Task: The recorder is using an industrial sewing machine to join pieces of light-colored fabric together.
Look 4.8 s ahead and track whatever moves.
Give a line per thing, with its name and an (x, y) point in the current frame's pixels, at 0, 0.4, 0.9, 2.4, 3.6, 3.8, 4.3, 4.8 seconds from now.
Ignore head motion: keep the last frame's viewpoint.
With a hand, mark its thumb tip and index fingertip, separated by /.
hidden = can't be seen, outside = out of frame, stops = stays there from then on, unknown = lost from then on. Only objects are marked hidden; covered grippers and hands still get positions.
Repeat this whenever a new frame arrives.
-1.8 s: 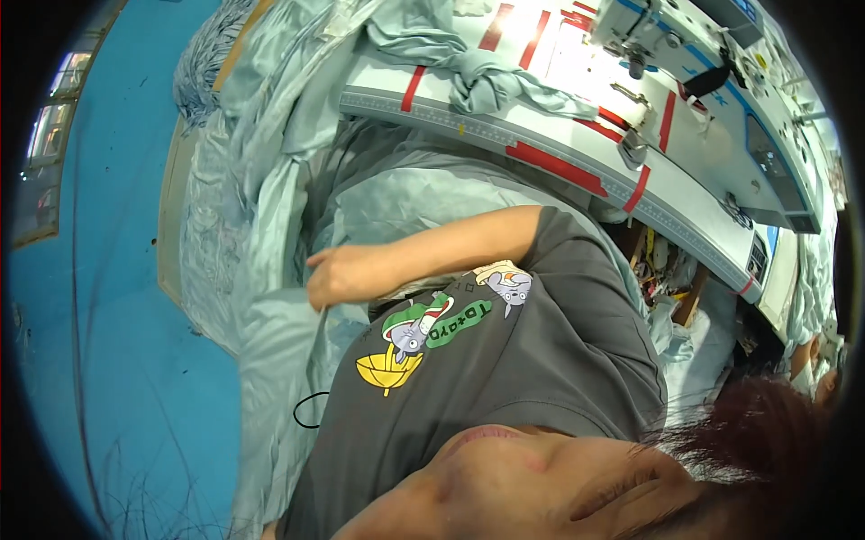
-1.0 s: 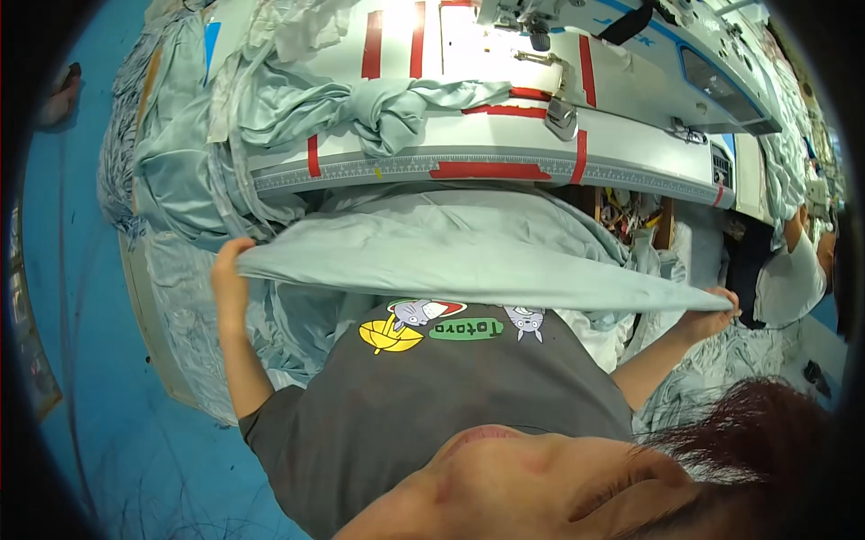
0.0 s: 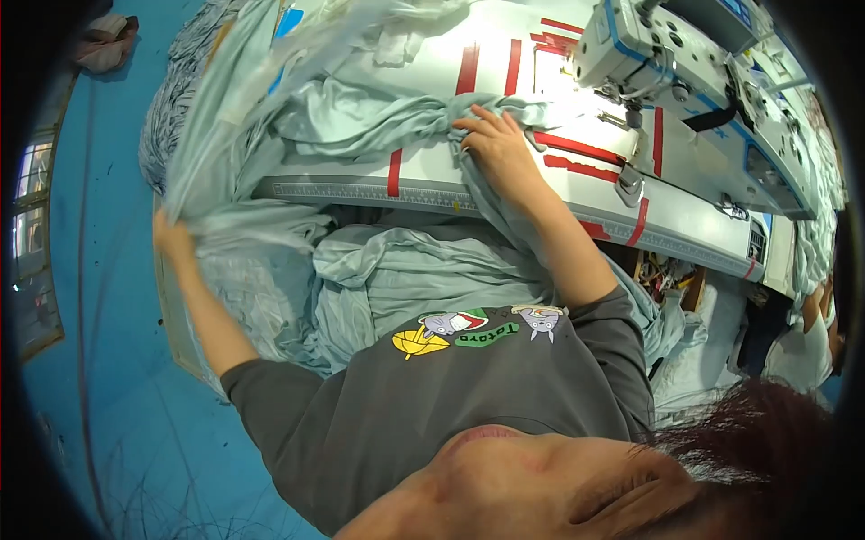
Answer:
pale green satin fabric piece: (406, 119) (371, 149) (428, 144) (428, 227) (543, 271) (529, 266) (478, 254) (471, 265)
left hand: (179, 221)/(170, 204) (217, 223)/(213, 212) (377, 185)/(372, 148) (421, 231)/(412, 207) (478, 246)/(482, 214) (450, 242)/(465, 221) (338, 181)/(346, 181) (383, 245)/(392, 234)
right hand: (476, 150)/(471, 149) (490, 132)/(482, 125) (517, 165)/(503, 162) (472, 241)/(469, 219) (580, 238)/(546, 199) (602, 313)/(588, 268) (607, 303)/(614, 308) (556, 271)/(577, 241)

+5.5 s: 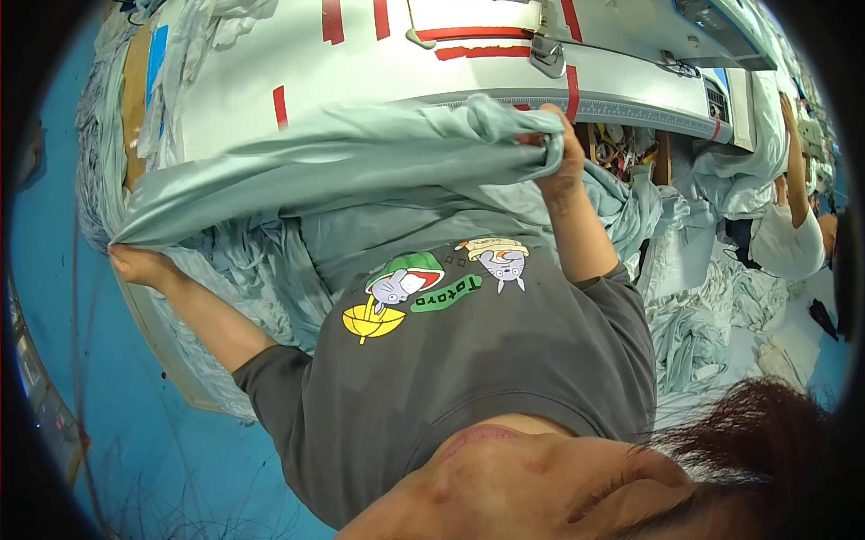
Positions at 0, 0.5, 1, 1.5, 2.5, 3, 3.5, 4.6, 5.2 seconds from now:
pale green satin fabric piece: (358, 162) (349, 170) (326, 175) (366, 122) (374, 114) (415, 116) (432, 115) (438, 119) (439, 121)
black thread snips: (679, 67) (679, 67) (679, 67) (679, 67) (679, 67) (679, 67) (679, 67) (469, 64) (473, 65)
left hand: (113, 245)/(123, 224) (132, 204)/(139, 201) (112, 232)/(110, 225) (284, 99)/(249, 73) (362, 55)/(344, 28) (416, 67)/(408, 69) (431, 69)/(425, 75) (446, 65)/(445, 69) (446, 68)/(444, 74)
right hand: (551, 131)/(533, 123) (508, 167)/(502, 155) (418, 106)/(420, 80) (467, 75)/(483, 32) (464, 78)/(465, 75) (439, 72)/(442, 60) (618, 66)/(619, 51) (479, 82)/(477, 50) (484, 81)/(480, 51)

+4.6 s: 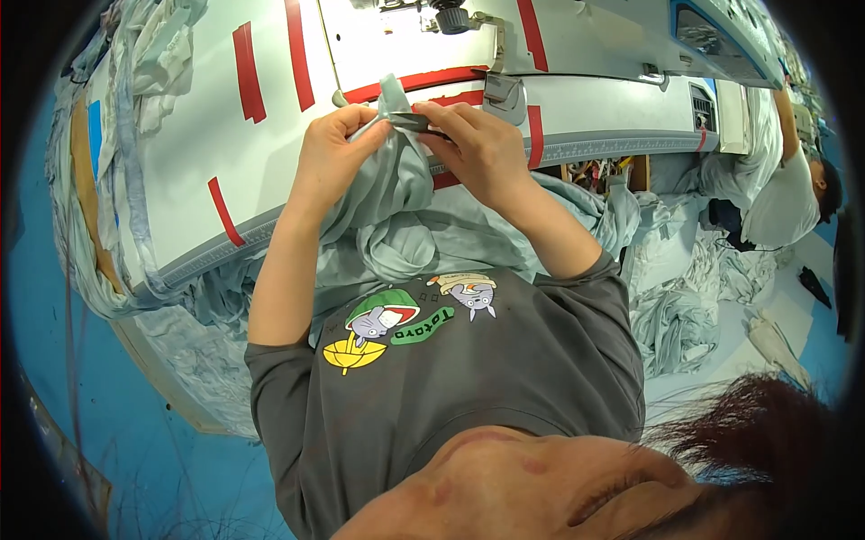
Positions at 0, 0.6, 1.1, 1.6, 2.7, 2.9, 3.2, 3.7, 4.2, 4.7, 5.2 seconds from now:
pale green satin fabric piece: (385, 189) (386, 191) (387, 190) (387, 189) (385, 191) (383, 191) (383, 192) (381, 192) (382, 192) (381, 190) (362, 187)
black thread snips: (412, 123) (417, 120) (419, 122) (417, 122) (416, 127) (414, 126) (413, 126) (411, 128) (417, 120) (634, 98) (634, 98)
left hand: (386, 124)/(387, 125) (387, 126)/(388, 129) (388, 125)/(385, 129) (385, 126)/(386, 130) (381, 126)/(374, 141) (383, 126)/(374, 142) (382, 128)/(372, 144) (383, 131)/(371, 149) (381, 127)/(368, 149) (384, 130)/(384, 144) (323, 144)/(309, 143)
right hand: (426, 139)/(420, 105) (432, 135)/(424, 103) (433, 136)/(424, 105) (429, 135)/(422, 105) (433, 135)/(423, 111) (433, 134)/(422, 111) (431, 134)/(421, 111) (434, 136)/(418, 111) (445, 129)/(432, 108) (540, 103)/(562, 85) (411, 168)/(451, 172)

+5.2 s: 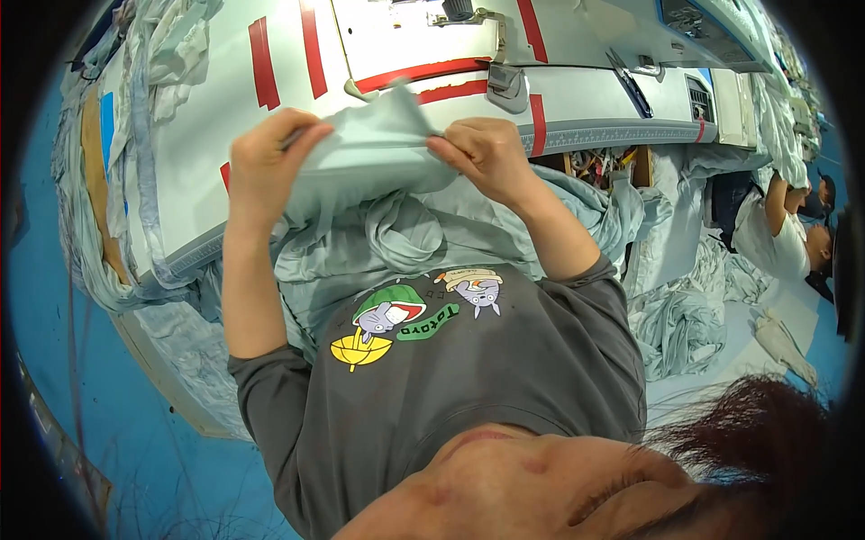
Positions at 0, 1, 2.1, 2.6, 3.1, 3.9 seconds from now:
pale green satin fabric piece: (372, 169) (360, 141) (377, 145) (376, 140) (366, 136) (362, 132)
left hand: (335, 127)/(322, 126) (278, 93)/(283, 86) (393, 125)/(407, 60) (377, 111)/(406, 45) (375, 107)/(402, 44) (376, 92)/(401, 38)
right hand: (420, 151)/(458, 156) (408, 98)/(370, 79) (432, 83)/(412, 57) (447, 79)/(426, 46) (443, 99)/(414, 60) (435, 108)/(407, 92)

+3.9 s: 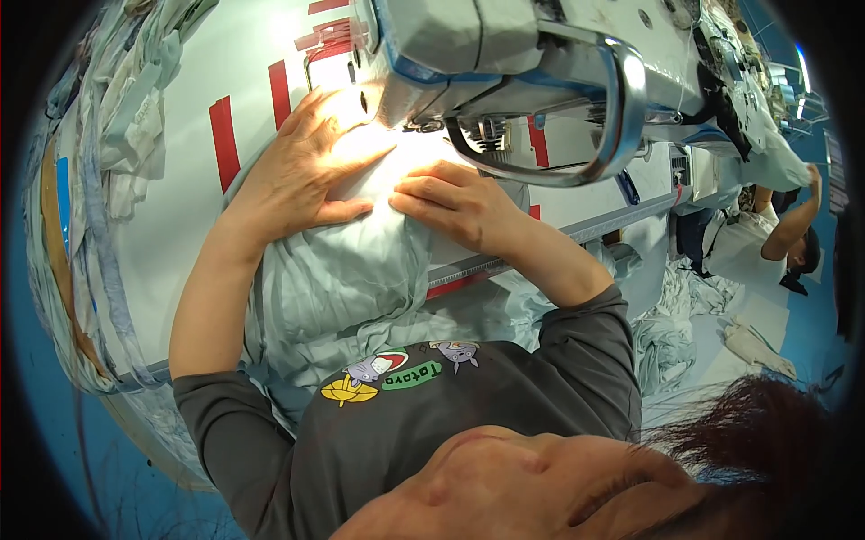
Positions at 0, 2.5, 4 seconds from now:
pale green satin fabric piece: (351, 254) (328, 394) (468, 358)
right hand: (427, 219)/(398, 203) (485, 413)/(466, 419) (657, 262)/(653, 230)

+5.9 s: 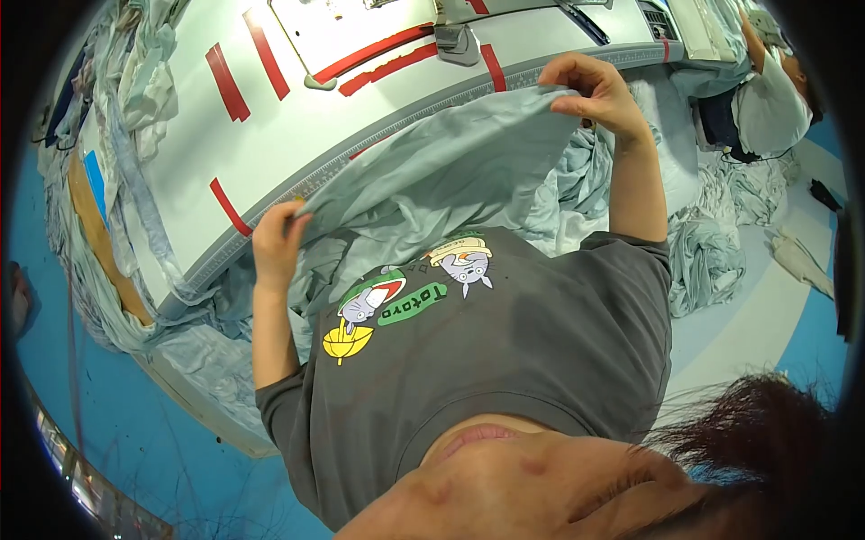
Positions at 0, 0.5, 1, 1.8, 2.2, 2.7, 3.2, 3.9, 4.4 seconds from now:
pale green satin fabric piece: (439, 169) (336, 209) (299, 230) (352, 189) (358, 186) (305, 149) (334, 113) (334, 102) (313, 161)
left hand: (305, 219)/(298, 216) (122, 251)/(121, 239) (115, 257)/(110, 242) (192, 208)/(192, 197) (174, 252)/(169, 245) (146, 116)/(145, 98) (286, 16)/(279, 2) outside (212, 160)/(196, 121)
right hand: (550, 113)/(539, 84) (519, 140)/(517, 131) (293, 202)/(275, 180) (524, 114)/(521, 100) (552, 92)/(541, 85) (524, 161)/(523, 158) (432, 96)/(410, 78) (395, 76)/(397, 50) (407, 220)/(394, 212)

